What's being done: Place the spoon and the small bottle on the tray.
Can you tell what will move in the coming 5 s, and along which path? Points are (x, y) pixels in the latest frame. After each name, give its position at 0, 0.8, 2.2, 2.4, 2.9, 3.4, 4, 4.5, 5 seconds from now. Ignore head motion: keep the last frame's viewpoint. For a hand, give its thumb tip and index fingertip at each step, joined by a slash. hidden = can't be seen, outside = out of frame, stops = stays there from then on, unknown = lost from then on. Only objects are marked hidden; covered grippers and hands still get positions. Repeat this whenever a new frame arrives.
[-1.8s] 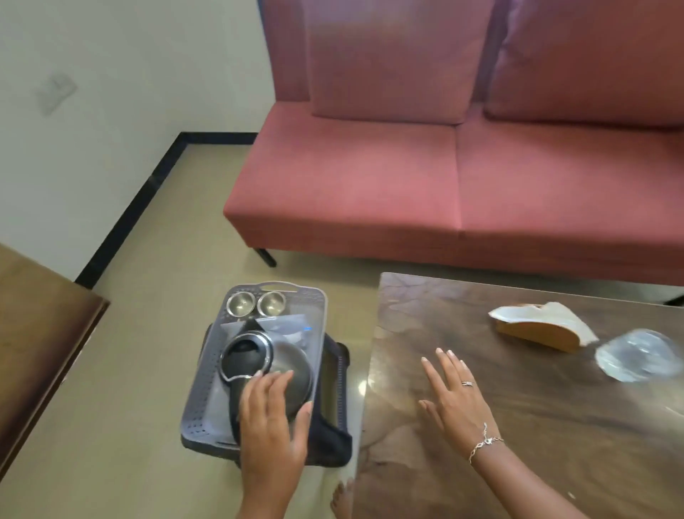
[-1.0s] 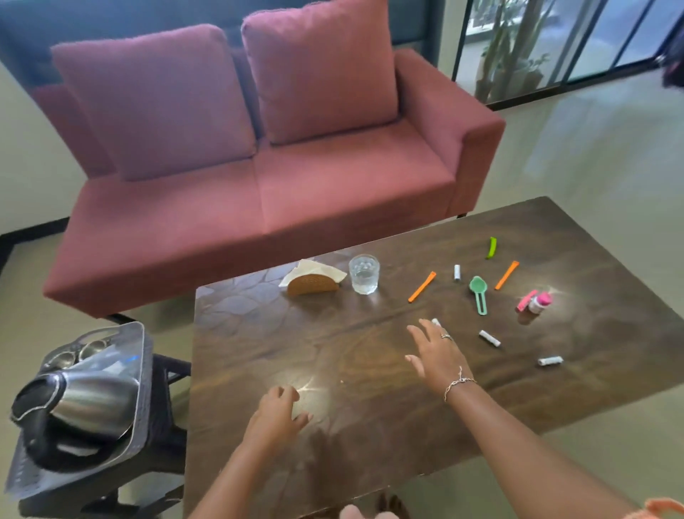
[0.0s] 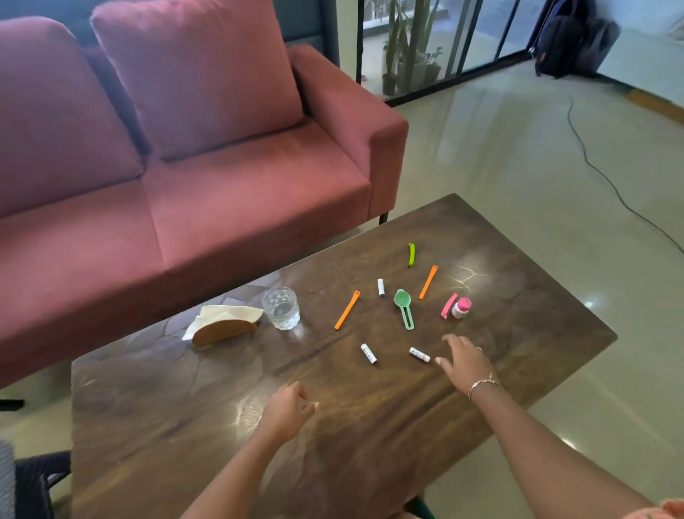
green plastic spoon: (404, 306) (404, 306) (351, 328) (295, 376) outside outside outside outside outside
small white bottle with pink cap: (461, 308) (459, 305) (448, 301) (387, 334) outside outside outside outside outside
left hand: (317, 398)/(307, 395) (403, 313)/(395, 315) (358, 349)/(353, 352) (303, 400)/(302, 402) outside outside outside outside outside
right hand: (438, 357)/(443, 338) (467, 311)/(456, 303) (457, 309)/(450, 299) (401, 340)/(393, 327) outside/(144, 517) outside outside outside outside

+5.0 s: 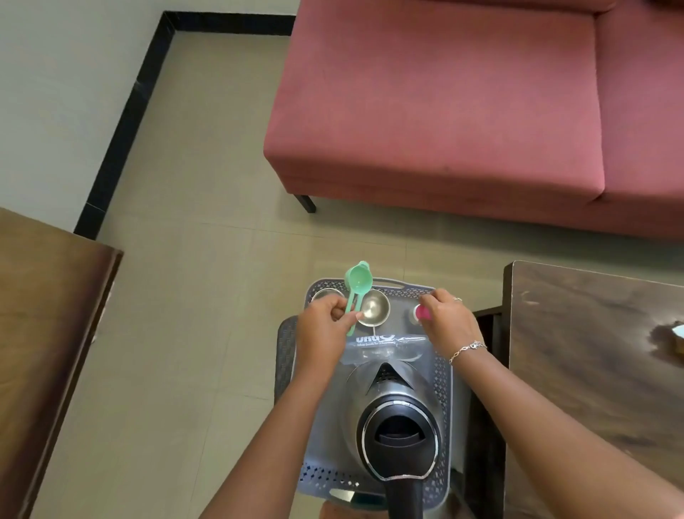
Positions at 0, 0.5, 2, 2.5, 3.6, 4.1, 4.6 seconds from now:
green plastic spoon: (357, 289) (415, 289) (424, 309) (407, 314) (407, 314) hidden hidden
small white bottle with pink cap: (421, 314) (447, 313) (460, 327) (431, 325) (429, 336) stops
left hand: (358, 311)/(352, 314) (385, 295)/(393, 293) (415, 318)/(420, 310) (380, 301)/(387, 291) (499, 398)/(498, 384) outside outside
right hand: (430, 312)/(425, 303) (454, 325)/(457, 314) (464, 339)/(470, 326) (443, 328)/(438, 324) (650, 442)/(662, 416) outside outside

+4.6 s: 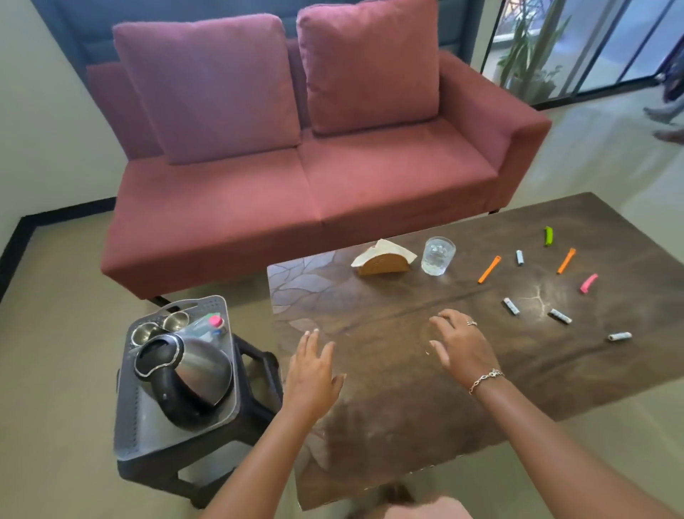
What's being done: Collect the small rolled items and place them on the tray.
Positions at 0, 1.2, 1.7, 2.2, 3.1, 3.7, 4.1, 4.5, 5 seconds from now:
small white roll: (619, 336) (619, 336) (619, 336) (623, 332) (634, 322) (477, 362) (339, 412) (256, 421) (133, 446)
small white roll: (560, 316) (560, 316) (560, 316) (560, 318) (559, 323) (407, 390) (242, 482) (160, 493) (98, 465)
left hand: (342, 366)/(332, 335) (571, 347)/(557, 336) (561, 310)/(562, 313) (567, 313)/(563, 314) (551, 329)/(547, 325) (395, 398)/(390, 391) (231, 490)/(232, 483) (159, 497)/(155, 487) (99, 472)/(98, 456)
right hand: (435, 343)/(433, 322) (674, 355)/(662, 344) (641, 336)/(622, 330) (640, 357)/(627, 342) (641, 339)/(639, 327) (486, 379)/(479, 371) (345, 421)/(340, 417) (249, 424)/(245, 418) (136, 443)/(129, 444)

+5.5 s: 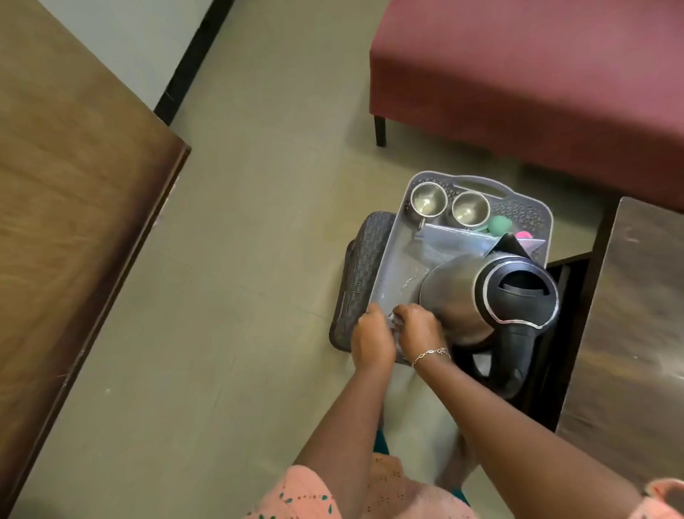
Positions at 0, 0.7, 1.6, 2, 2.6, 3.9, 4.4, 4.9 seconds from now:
small white roll: (395, 319) (392, 334) (398, 333) (415, 323) stops
small white roll: (391, 364) (390, 338) (398, 340) (403, 334) (412, 323) stops
left hand: (379, 321)/(380, 320) (375, 328)/(383, 309) (381, 332)/(386, 331) (388, 342)/(391, 330) (439, 294)/(430, 241) outside outside outside
right hand: (399, 328)/(397, 325) (397, 340)/(386, 328) (406, 357)/(403, 334) (421, 351)/(414, 315) (588, 349)/(616, 298) outside outside outside

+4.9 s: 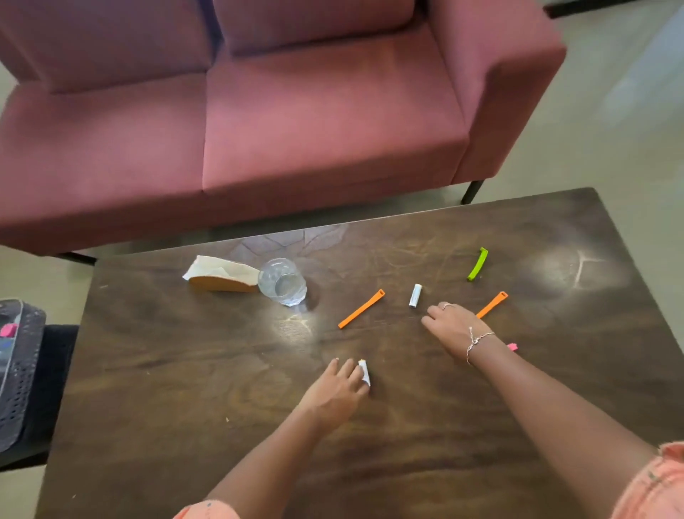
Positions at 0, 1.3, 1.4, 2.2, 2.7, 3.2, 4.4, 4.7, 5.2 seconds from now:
small white roll: (364, 372) (309, 414) (268, 442) outside outside outside hidden hidden hidden
small white roll: (416, 295) (383, 360) (345, 395) outside outside outside hidden hidden hidden
left hand: (350, 387)/(362, 372) (304, 420)/(303, 411) (271, 445)/(272, 432) outside outside outside outside outside outside
right hand: (442, 321)/(431, 320) (403, 365)/(385, 360) (374, 397)/(351, 393) outside outside outside outside outside outside

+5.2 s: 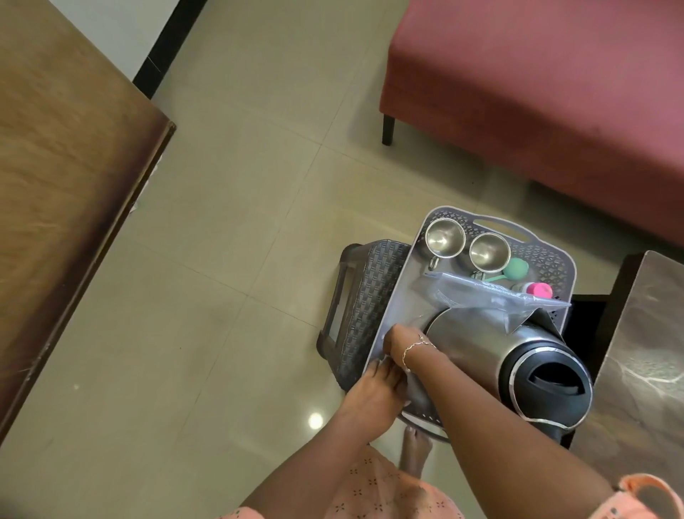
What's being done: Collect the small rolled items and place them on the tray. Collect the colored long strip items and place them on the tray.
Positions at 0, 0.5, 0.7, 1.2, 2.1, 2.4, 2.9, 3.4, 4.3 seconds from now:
left hand: (400, 420)/(405, 392) (405, 398)/(401, 361) (405, 397)/(400, 362) (409, 401)/(415, 362) outside outside outside outside outside
right hand: (391, 348)/(390, 342) (408, 320)/(396, 311) (439, 300)/(421, 282) (637, 366)/(636, 315) outside outside outside outside outside

